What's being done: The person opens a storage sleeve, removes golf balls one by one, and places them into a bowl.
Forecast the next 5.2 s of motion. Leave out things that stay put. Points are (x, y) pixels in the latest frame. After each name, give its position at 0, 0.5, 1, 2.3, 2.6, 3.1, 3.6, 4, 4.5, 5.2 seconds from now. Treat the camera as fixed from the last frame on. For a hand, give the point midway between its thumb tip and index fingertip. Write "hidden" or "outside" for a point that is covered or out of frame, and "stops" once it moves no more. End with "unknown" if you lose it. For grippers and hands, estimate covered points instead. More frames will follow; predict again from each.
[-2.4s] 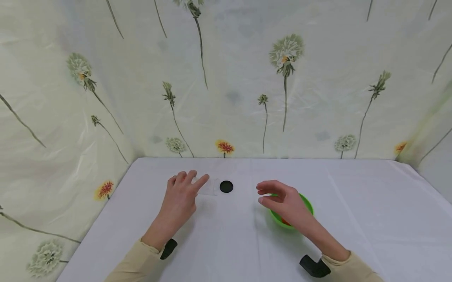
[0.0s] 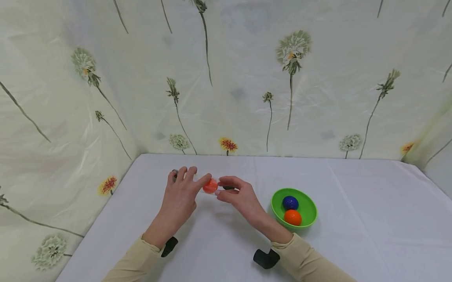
orange golf ball: (210, 186) (218, 187) (223, 186) (260, 184) (273, 187) (287, 193) (287, 200) (285, 203) (282, 209) (282, 209)
right hand: (226, 184) (227, 185) (231, 183) (267, 182) (279, 185) (291, 191) (291, 198) (291, 201) (291, 201) (292, 192)

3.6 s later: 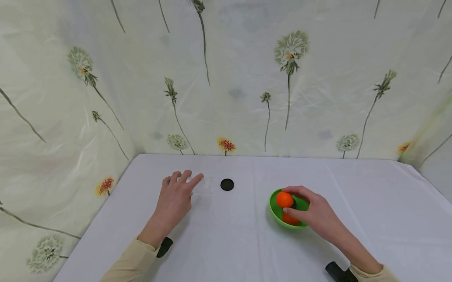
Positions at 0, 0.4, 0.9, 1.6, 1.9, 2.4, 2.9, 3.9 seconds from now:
clear plastic storage tube: (192, 183) (193, 183) (194, 184) (193, 180) (194, 178) (198, 172) (199, 173) (204, 171)
orange golf ball: (285, 200) (283, 203) (280, 209) stops
left hand: (205, 183) (206, 183) (207, 184) (206, 182) (207, 180) (209, 172) (210, 166) (216, 167)
right hand: (289, 198) (289, 201) (289, 201) (290, 192) (289, 190) (289, 186) (291, 187) (294, 188)

